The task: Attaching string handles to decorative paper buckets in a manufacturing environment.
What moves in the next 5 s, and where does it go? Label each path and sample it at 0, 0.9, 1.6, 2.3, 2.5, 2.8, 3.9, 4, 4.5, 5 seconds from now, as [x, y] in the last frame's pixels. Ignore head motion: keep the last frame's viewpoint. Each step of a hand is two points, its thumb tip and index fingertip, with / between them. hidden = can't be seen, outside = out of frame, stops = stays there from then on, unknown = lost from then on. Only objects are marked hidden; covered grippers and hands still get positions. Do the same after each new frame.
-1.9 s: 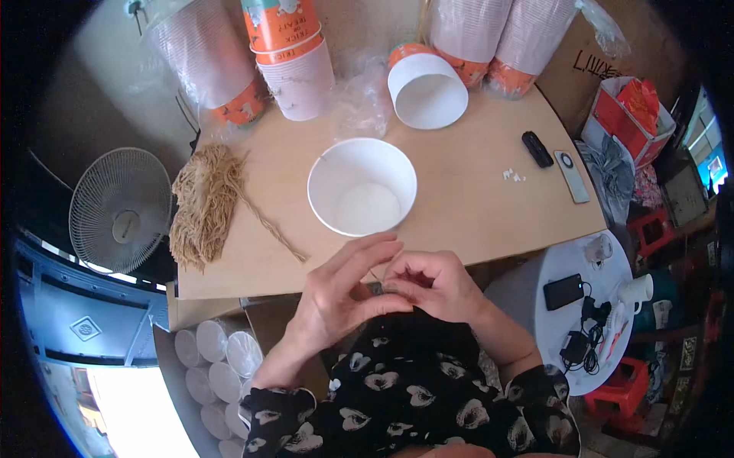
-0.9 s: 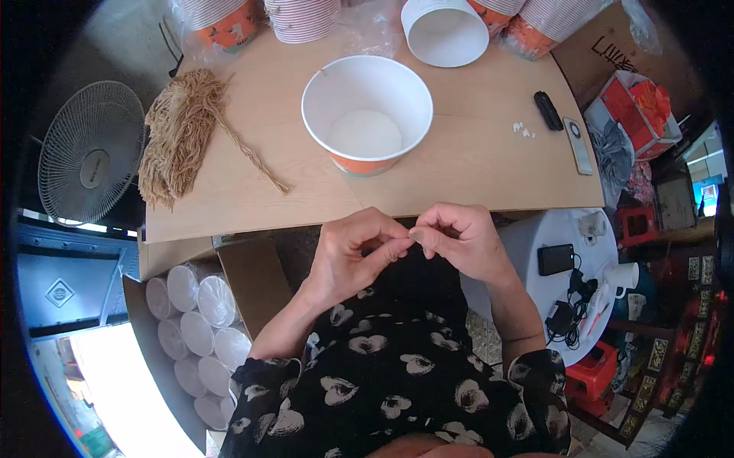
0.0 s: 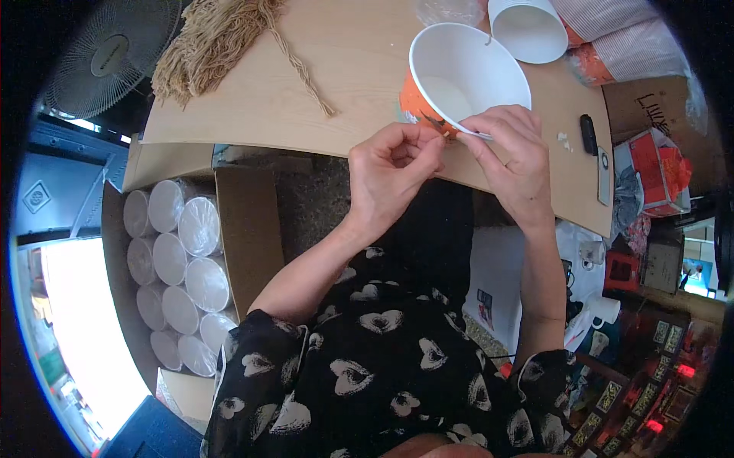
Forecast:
orange paper bucket with white inside: [464, 82] [465, 79] [469, 85] [475, 85] [476, 86] [477, 86] [489, 83] [506, 79] stops
short piece of twine: [445, 139] [453, 134] [456, 134] [458, 132] [459, 127] [460, 128] [473, 120] [466, 121] [465, 136] [477, 124]
left hand: [439, 142]/[438, 139] [447, 138]/[445, 133] [448, 141]/[447, 133] [452, 137]/[449, 133] [451, 138]/[449, 135] [455, 140]/[451, 136] [450, 138]/[452, 98] [453, 135]/[460, 107] [459, 130]/[454, 130] [422, 115]/[430, 91]
right hand: [467, 138]/[471, 126] [474, 132]/[473, 122] [465, 131]/[463, 127] [468, 121]/[466, 118] [468, 120]/[461, 118] [466, 125]/[463, 123] [482, 112]/[480, 118] [482, 111]/[482, 117] [492, 113]/[474, 103] [491, 126]/[485, 121]

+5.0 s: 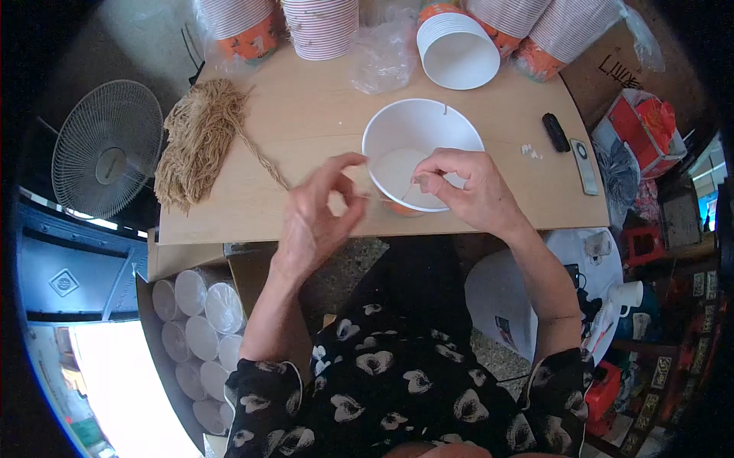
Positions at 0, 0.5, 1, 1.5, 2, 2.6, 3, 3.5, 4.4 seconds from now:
short piece of twine: [409, 185] [368, 157] [375, 139] [387, 145] [390, 149] [391, 137] [389, 138] [396, 149] [392, 158]
left hand: [362, 193]/[361, 172] [377, 119]/[369, 118] [361, 137]/[376, 138] [372, 153]/[385, 149] [367, 158]/[377, 150] [386, 151]/[387, 130] [380, 151]/[379, 144] [374, 150]/[378, 141] [381, 159]/[383, 153]
right hand: [422, 183]/[418, 179] [399, 182]/[400, 181] [397, 150]/[396, 147] [401, 141]/[402, 138] [409, 147]/[406, 148] [397, 133]/[392, 138] [402, 127]/[393, 130] [416, 145]/[413, 126] [397, 164]/[399, 161]

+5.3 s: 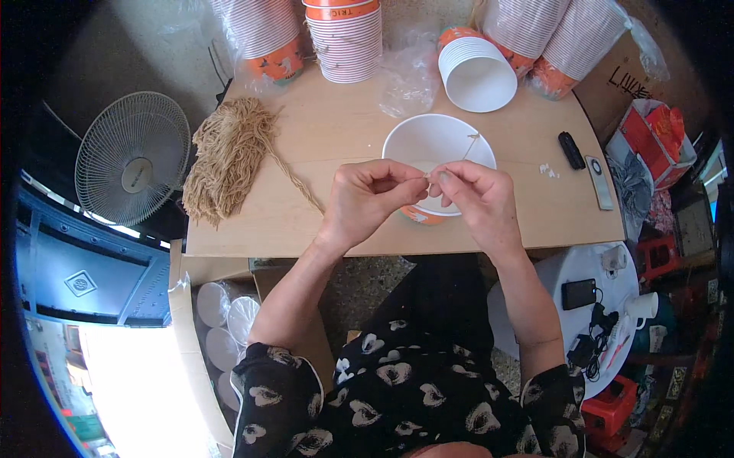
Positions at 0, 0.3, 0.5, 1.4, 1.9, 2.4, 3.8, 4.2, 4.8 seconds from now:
orange paper bucket with white inside: [438, 167] [438, 167] [438, 167] [438, 167] [438, 167] [438, 167] [454, 173] [457, 217] [454, 189]
short piece of twine: [430, 179] [430, 182] [427, 181] [432, 189] [431, 186] [436, 184] [473, 203] [507, 192] hidden
left hand: [418, 184]/[420, 179] [416, 184]/[421, 179] [417, 186]/[420, 178] [420, 192]/[419, 184] [421, 193]/[422, 184] [420, 195]/[422, 163] [400, 169]/[400, 134] [418, 162]/[427, 159] [343, 167]/[363, 149]
right hand: [441, 178]/[433, 178] [442, 169]/[437, 162] [433, 178]/[428, 171] [447, 178]/[438, 175] [438, 180]/[434, 179] [443, 173]/[437, 178] [479, 190]/[474, 184] [493, 148]/[485, 147] [489, 167]/[488, 165]

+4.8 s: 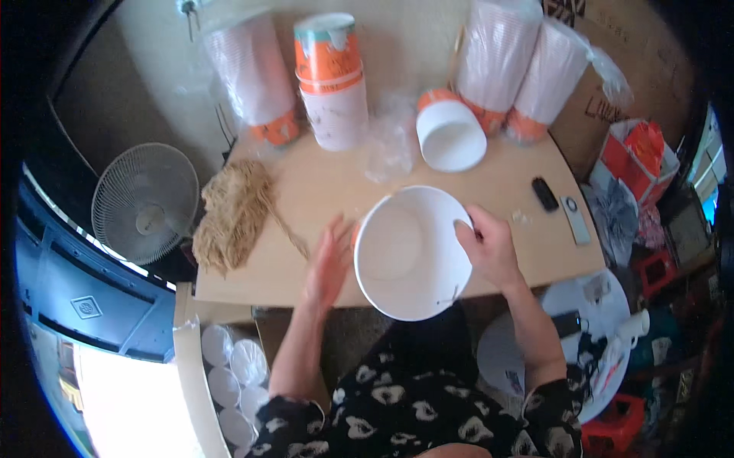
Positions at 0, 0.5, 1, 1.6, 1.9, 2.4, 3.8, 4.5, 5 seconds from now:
orange paper bucket with white inside: [413, 252] [316, 150] [317, 14] [321, 32] [324, 46] [327, 54] [324, 38] [347, 11] [347, 15]
orange paper bucket with white inside: [327, 48] [327, 48] [327, 48] [327, 48] [327, 48] [323, 74] [321, 50] hidden hidden
left hand: [328, 234]/[346, 215] [282, 174]/[260, 132] [339, 17]/outside [298, 42]/[281, 31] [310, 60]/[293, 50] [316, 67]/[304, 61] [326, 60]/[309, 36] [345, 13]/outside [306, 27]/[302, 23]
right hand: [449, 228]/[449, 225] [401, 118]/[391, 112] outside [346, 36]/[344, 26] [341, 58]/[344, 54] [342, 75]/[348, 55] [340, 52]/[345, 31] outside [379, 5]/outside

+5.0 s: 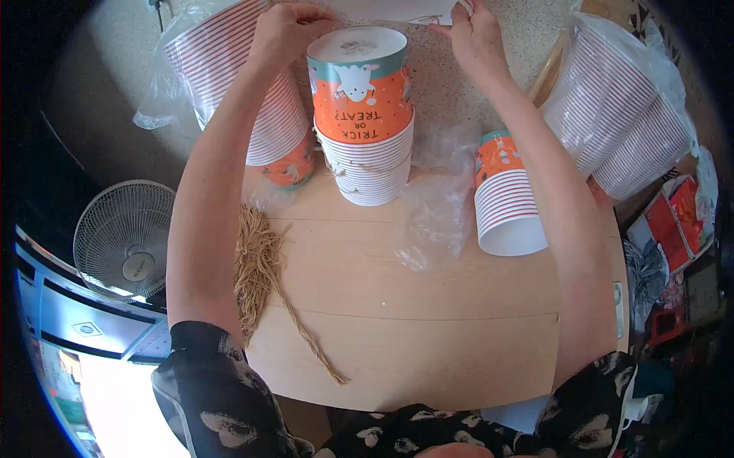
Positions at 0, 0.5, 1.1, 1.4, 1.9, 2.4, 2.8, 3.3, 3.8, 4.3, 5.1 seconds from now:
orange paper bucket with white inside: [396, 9] [372, 30] [356, 64] [351, 69] [369, 79] [358, 87] stops
orange paper bucket with white inside: hidden [372, 75] [359, 125] [348, 134] [368, 144] hidden hidden hidden hidden hidden hidden
orange paper bucket with white inside: [514, 235] [514, 235] [514, 235] [514, 235] [514, 235] [516, 232] [513, 233] [494, 320] [461, 333] [436, 334] [436, 334]
left hand: [328, 24]/[323, 15] [310, 26]/[315, 23] [295, 93]/[298, 75] [325, 34]/[302, 15] [343, 52]/[311, 33] [480, 247]/[474, 238] [477, 233]/[470, 229] [443, 317]/[445, 285] [383, 346]/[393, 329] [309, 346]/[302, 342] [334, 391]/[335, 389]
right hand: [453, 4]/outside [426, 49]/[425, 19] [420, 87]/[412, 61] [411, 19]/[412, 4] [396, 47]/[402, 33] [546, 234]/[558, 234] [542, 233]/[550, 240] [501, 363]/[545, 283] [452, 366]/[496, 320] [439, 372]/[477, 339] [373, 400]/[370, 393]

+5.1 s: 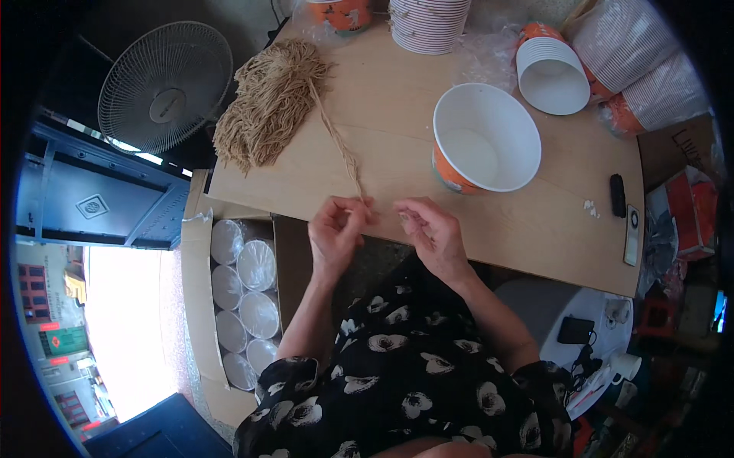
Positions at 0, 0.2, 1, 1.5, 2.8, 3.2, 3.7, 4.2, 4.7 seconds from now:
orange paper bucket with white inside: [485, 139] [485, 139] [485, 139] [485, 139] [484, 138] [488, 146] [486, 148] [490, 148] [485, 154]
short piece of twine: [360, 190] [393, 221] [507, 272] [488, 268] [504, 258] [500, 264] [499, 271] [500, 270] [505, 268]
left hand: [360, 208]/[362, 209] [412, 245]/[410, 243] [458, 270]/[460, 264] [469, 221]/[476, 213] [478, 189]/[500, 174] [485, 204]/[504, 187] [492, 210]/[501, 189] [497, 207]/[506, 188] [497, 202]/[502, 202]
right hand: [404, 217]/[402, 210] [407, 229]/[401, 235] [518, 230]/[500, 236] [483, 256]/[472, 263] [497, 210]/[507, 207] [499, 218]/[504, 216] stops

